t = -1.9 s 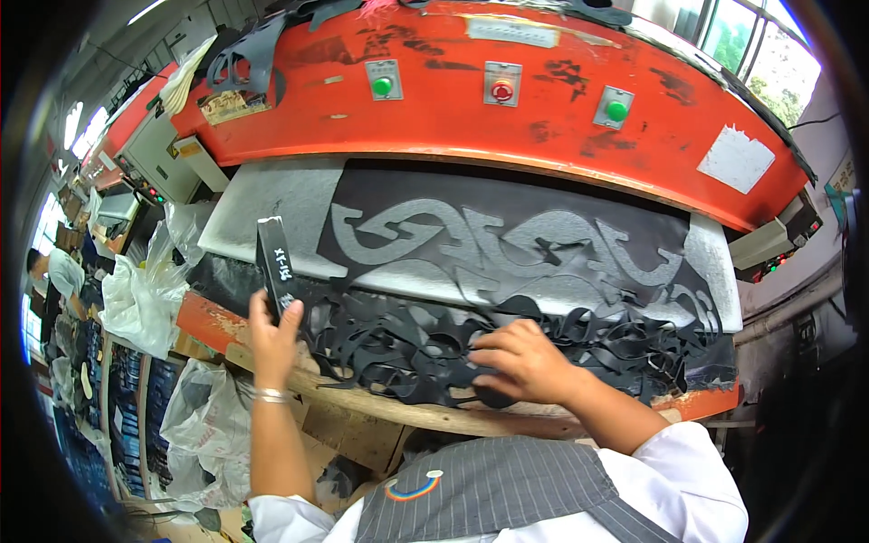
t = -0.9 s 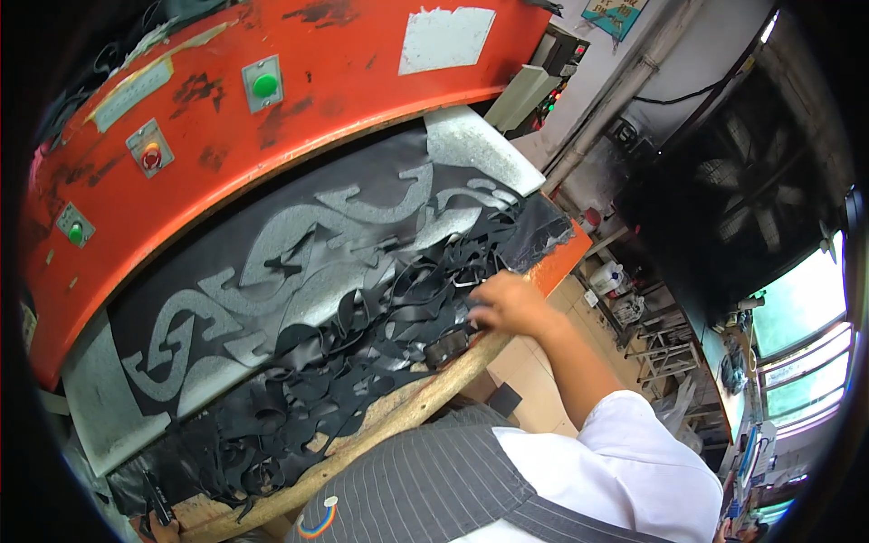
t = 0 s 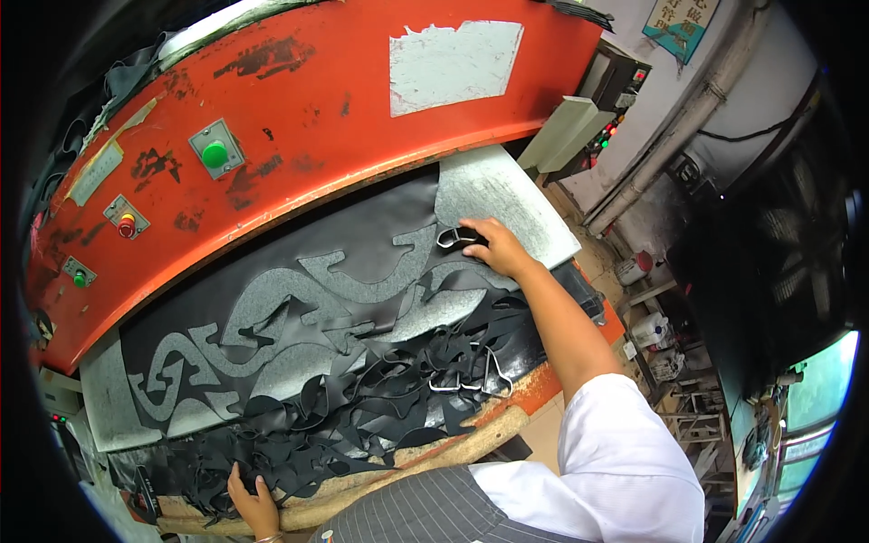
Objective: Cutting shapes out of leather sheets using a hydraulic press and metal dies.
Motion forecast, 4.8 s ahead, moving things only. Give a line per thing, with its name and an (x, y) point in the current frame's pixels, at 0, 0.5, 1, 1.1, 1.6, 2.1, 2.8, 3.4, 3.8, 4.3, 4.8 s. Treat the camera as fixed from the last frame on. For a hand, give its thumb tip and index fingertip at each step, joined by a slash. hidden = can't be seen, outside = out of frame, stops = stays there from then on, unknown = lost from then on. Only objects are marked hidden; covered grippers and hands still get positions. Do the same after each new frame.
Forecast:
small metal cutting die: (458, 238) (464, 244) hidden hidden hidden (460, 235) (446, 228) (363, 252) (366, 253) (272, 297) hidden
sliding press table with white cutting board: (339, 346) (339, 346) (339, 346) (339, 346) (289, 416) (290, 380) (312, 364) (324, 365) stops
left hand: (256, 480)/(233, 466) (226, 474)/(206, 460) (87, 349)/(67, 356) (89, 372)/(69, 365) (318, 519)/(312, 513) (318, 505)/(313, 509) (315, 496)/(309, 507) (313, 496)/(309, 510) (312, 497)/(306, 510) (100, 358)/(82, 367) (265, 511)/(266, 508)
right hand: (467, 254)/(461, 222) (474, 252)/(479, 211) (199, 271)/(216, 228) (200, 281)/(212, 242) (395, 318)/(407, 304) (463, 248)/(465, 224) (431, 242)/(450, 224) (372, 263)/(366, 239) (380, 272)/(369, 238) (224, 261)/(234, 211) (328, 285)/(339, 266)

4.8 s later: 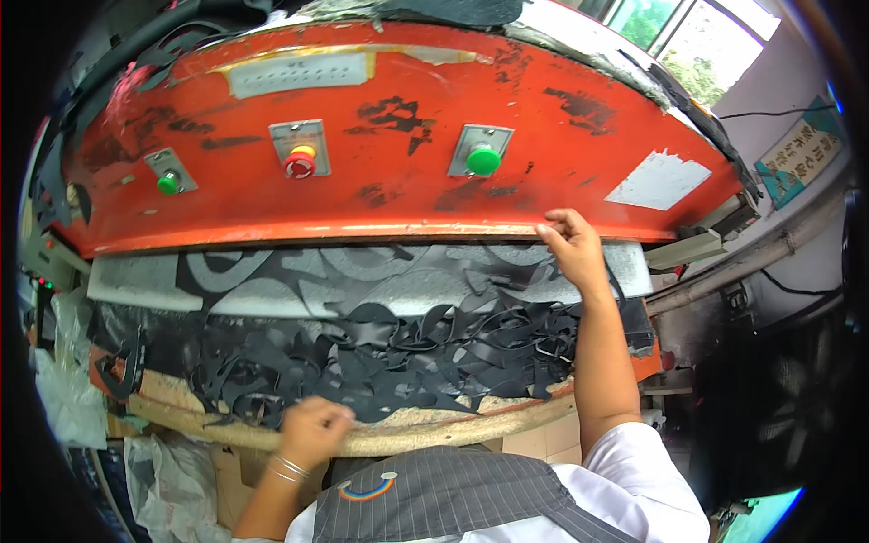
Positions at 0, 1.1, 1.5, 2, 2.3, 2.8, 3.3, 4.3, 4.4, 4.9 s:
large curved metal cutting die: (125, 367) (125, 367) (125, 367) (125, 367) (125, 367) (125, 367) (125, 367) (75, 328) (92, 304) (193, 250)
small metal cutting die: hidden (498, 227) (377, 399) (377, 402) (377, 402) (377, 402) (377, 402) hidden hidden hidden
black leather sheet: (387, 276) (387, 276) (348, 248) (370, 228) (380, 225) (392, 227) (341, 245) (242, 245) stops
left hand: (345, 418)/(344, 416) (223, 286)/(220, 275) (197, 225)/(193, 222) (198, 207)/(187, 213) (192, 213)/(184, 223) (190, 273)/(177, 286) (264, 322)/(248, 308) (54, 355)/(68, 323) (53, 333)/(70, 298) (171, 255)/(171, 244)
right hand: (538, 228)/(545, 219) (493, 239)/(509, 228) (384, 412)/(381, 403) (534, 231)/(550, 227) (559, 228)/(570, 229) (592, 264)/(594, 258) (457, 286)/(475, 258) (156, 366)/(136, 323) (138, 357)/(117, 317) (245, 276)/(238, 262)

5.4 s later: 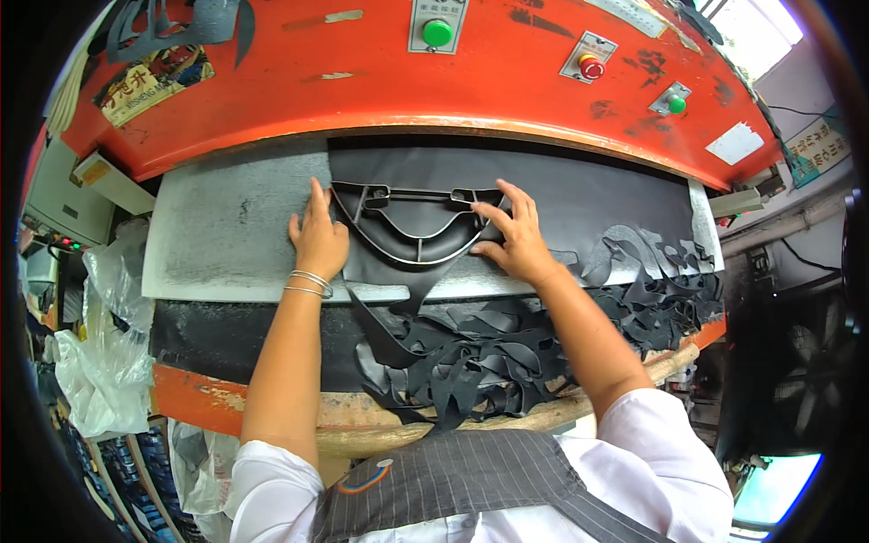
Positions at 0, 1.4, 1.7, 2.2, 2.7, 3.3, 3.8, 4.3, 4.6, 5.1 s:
large curved metal cutting die: (414, 224) (538, 325) (494, 314) (425, 296) (368, 279) (435, 195) (484, 192) (505, 187) (521, 182) (538, 214)
sliding press table with white cutting board: (434, 285) (434, 285) (434, 285) (448, 271) (461, 282) stops
left hand: (334, 225)/(310, 180) (557, 169)/(528, 178) (459, 414)/(426, 428) (403, 461)/(392, 461) (391, 332)/(385, 306) (378, 274)/(366, 244) (386, 224)/(381, 214) (392, 222)/(389, 211) (394, 220)/(388, 210) (390, 236)/(384, 221)
right hand: (475, 248)/(474, 213) (758, 166)/(766, 171) (691, 296)/(717, 272) (549, 448)/(555, 428) (384, 283)/(367, 276) (509, 157)/(515, 149) (510, 187)/(514, 178) (537, 252)/(544, 204) (540, 243)/(546, 200) (548, 259)/(558, 209)

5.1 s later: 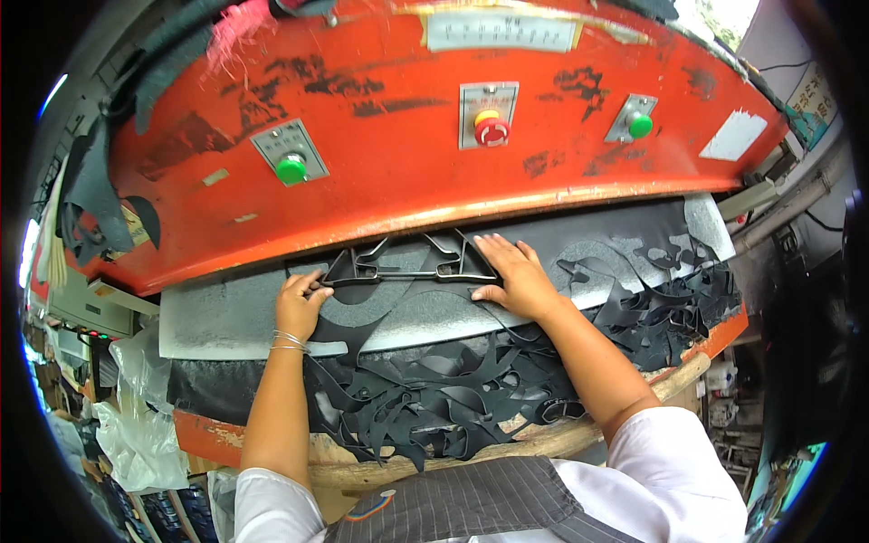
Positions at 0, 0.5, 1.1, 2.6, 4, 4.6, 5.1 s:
large curved metal cutting die: (407, 261) hidden hidden outside outside hidden hidden
sliding press table with white cutting board: (441, 319) (441, 319) (446, 327) outside stops
left hand: (327, 291)/(322, 279) (285, 293)/(283, 318) (487, 484)/(481, 480) outside outside outside outside
right hand: (475, 294)/(479, 241) (698, 154)/(743, 140) (506, 487)/(503, 476) outside outside (596, 525)/(584, 509) (573, 517)/(563, 502)

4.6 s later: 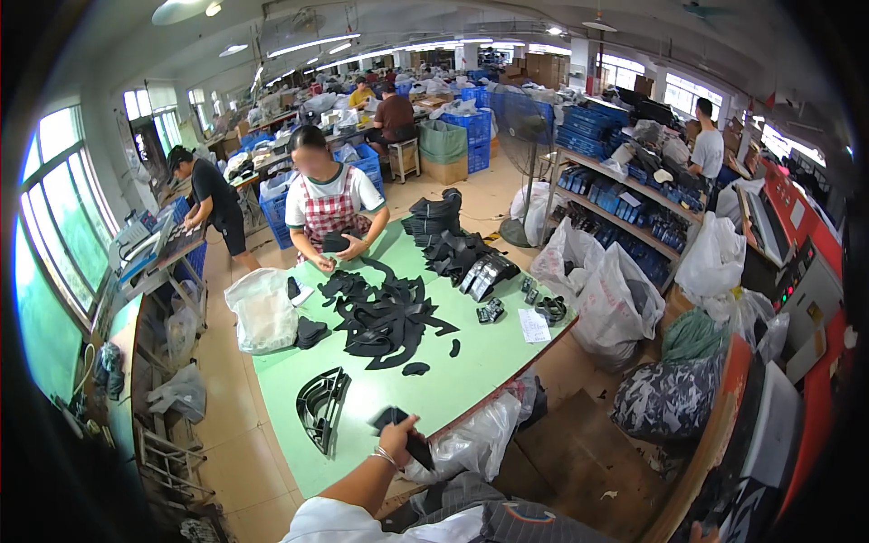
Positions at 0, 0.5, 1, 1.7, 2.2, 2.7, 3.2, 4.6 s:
curved black leather cutout: (403, 433) (394, 407) (397, 396) (393, 414) (385, 386) (375, 301) stops
left hand: (412, 414)/(414, 423) (407, 407)/(411, 414) (407, 399)/(413, 412) (411, 429)/(405, 435) (397, 388)/(399, 393) (391, 420)/(394, 385) (364, 469)/(382, 452) (361, 460)/(384, 449)
right hand: (697, 524)/(702, 524) (675, 517)/(692, 517) (688, 512)/(691, 527) (686, 511)/(688, 526) (686, 513)/(688, 528) stops

